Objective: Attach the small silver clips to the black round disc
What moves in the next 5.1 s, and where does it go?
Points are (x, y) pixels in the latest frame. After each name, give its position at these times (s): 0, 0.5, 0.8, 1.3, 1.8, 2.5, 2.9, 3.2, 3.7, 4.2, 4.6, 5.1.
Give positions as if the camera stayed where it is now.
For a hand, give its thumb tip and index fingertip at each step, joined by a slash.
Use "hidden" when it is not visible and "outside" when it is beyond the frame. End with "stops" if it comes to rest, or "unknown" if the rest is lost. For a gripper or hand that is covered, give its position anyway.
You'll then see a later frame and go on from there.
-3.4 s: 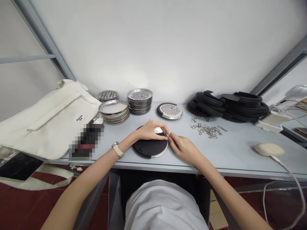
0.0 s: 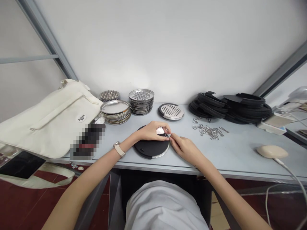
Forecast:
right hand: (171, 140)/(170, 141) (171, 140)/(171, 142) (171, 140)/(171, 143) (171, 140)/(170, 143) (172, 140)/(171, 143) (171, 140)/(170, 141) (171, 141)/(170, 143) (171, 141)/(171, 143) (172, 140)/(171, 143) (171, 141)/(174, 146) stops

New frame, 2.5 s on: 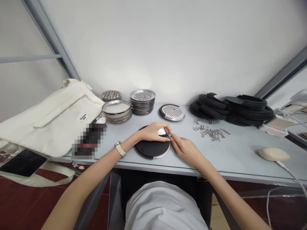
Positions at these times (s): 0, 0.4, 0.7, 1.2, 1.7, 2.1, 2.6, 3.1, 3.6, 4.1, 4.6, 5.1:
right hand: (172, 140)/(171, 141) (172, 141)/(171, 143) (172, 142)/(172, 144) (173, 141)/(172, 143) (172, 142)/(175, 147) stops

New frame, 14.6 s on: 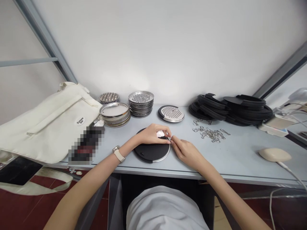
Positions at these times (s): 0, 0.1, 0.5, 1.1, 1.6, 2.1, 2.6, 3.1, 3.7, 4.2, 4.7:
right hand: (173, 143)/(172, 146) (173, 143)/(172, 146) (173, 143)/(172, 146) (172, 142)/(168, 141) (172, 142)/(171, 144) (172, 144)/(171, 146) (172, 143)/(173, 146) (171, 143)/(170, 144) (172, 143)/(172, 146) (172, 143)/(172, 147) (172, 143)/(171, 145)

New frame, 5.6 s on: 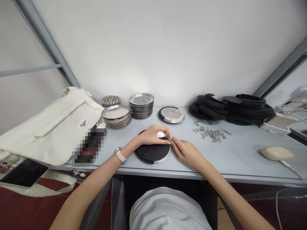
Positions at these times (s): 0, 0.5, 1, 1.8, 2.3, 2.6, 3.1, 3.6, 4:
left hand: (171, 144)/(171, 139) (171, 144)/(172, 140) (171, 144)/(171, 139) (171, 144)/(172, 140) (171, 139)/(171, 138) (170, 139)/(171, 138) (170, 137)/(170, 138) (170, 137)/(170, 137) (172, 144)/(170, 138)

